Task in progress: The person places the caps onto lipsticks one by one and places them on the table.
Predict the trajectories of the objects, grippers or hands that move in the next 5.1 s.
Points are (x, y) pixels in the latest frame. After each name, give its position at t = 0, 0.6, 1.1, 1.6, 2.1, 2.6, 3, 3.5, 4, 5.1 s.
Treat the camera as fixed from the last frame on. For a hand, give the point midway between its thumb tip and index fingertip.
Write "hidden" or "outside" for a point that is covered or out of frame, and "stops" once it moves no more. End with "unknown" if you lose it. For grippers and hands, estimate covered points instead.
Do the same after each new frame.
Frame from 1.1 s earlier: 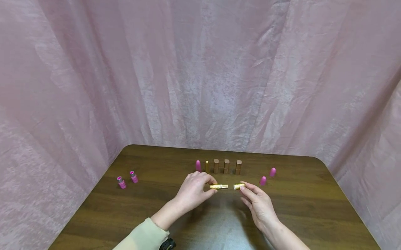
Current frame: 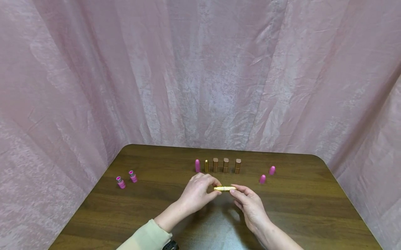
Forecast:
slim gold lipstick tube: (219, 189) (219, 194) (190, 176) (190, 168) stops
gold lipstick cap: (230, 188) (224, 191) (191, 171) (189, 162) stops
left hand: (218, 190) (216, 194) (189, 176) (188, 168) (186, 165) (184, 165) (206, 182) (225, 205) (231, 211) (209, 197)
right hand: (228, 187) (223, 190) (240, 193) (256, 197) (266, 193) (284, 178) (282, 173) (275, 170) (269, 169) (272, 174)

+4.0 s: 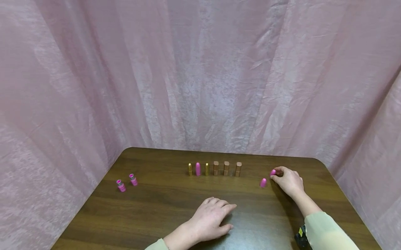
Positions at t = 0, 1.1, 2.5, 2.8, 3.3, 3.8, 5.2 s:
pink lipstick tube: (121, 186) (121, 186) (121, 186) (121, 186) (121, 185) (120, 185) (190, 189)
pink lipstick cap: (273, 173) (277, 180) (267, 195) (266, 196) (265, 197) (265, 197) (261, 195)
left hand: (232, 215) (210, 201) (123, 170) (118, 180) (120, 187) (119, 187) (187, 191)
right hand: (270, 172) (272, 177) (263, 193) (262, 194) (261, 195) (261, 195) (257, 192)

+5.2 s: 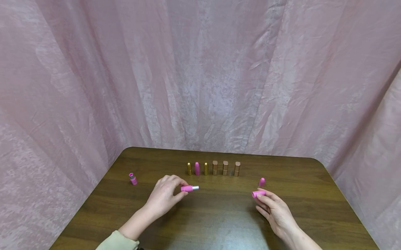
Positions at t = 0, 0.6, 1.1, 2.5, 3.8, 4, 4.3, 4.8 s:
pink lipstick tube: (189, 188) (217, 192) (220, 194) (212, 197) (180, 170) stops
pink lipstick cap: (258, 194) (240, 192) (235, 195) (220, 195) (179, 164) stops
left hand: (186, 190) (213, 193) (217, 194) (212, 197) (179, 171) (178, 170) (172, 170) (192, 186)
right hand: (255, 192) (239, 189) (232, 193) (223, 194) (272, 190) (273, 189) (274, 186) (266, 182)

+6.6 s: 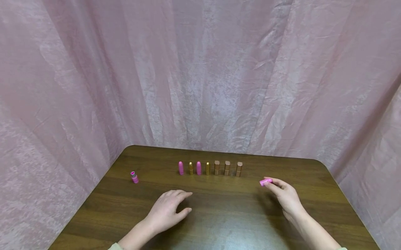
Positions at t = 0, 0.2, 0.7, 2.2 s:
pink lipstick cap: (266, 182) (267, 184) (268, 186) (269, 190)
left hand: (190, 200) (176, 195) (132, 174) (134, 178)
right hand: (261, 180) (261, 182) (263, 183) (264, 188)

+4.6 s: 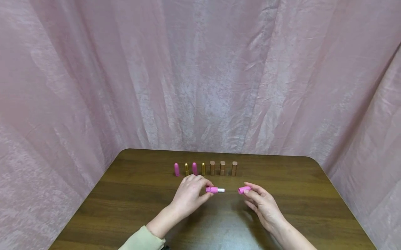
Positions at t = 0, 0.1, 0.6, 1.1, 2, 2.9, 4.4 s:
pink lipstick tube: (214, 190) (215, 190) (218, 191) (218, 191) (218, 192) (219, 195) (217, 199)
pink lipstick cap: (244, 190) (242, 190) (235, 190) (231, 192) (230, 194) (229, 196) (225, 196)
left hand: (211, 190) (212, 191) (215, 192) (216, 192) (218, 192) (218, 195) (218, 199)
right hand: (242, 186) (241, 186) (233, 189) (230, 191) (229, 193) (228, 195) (223, 194)

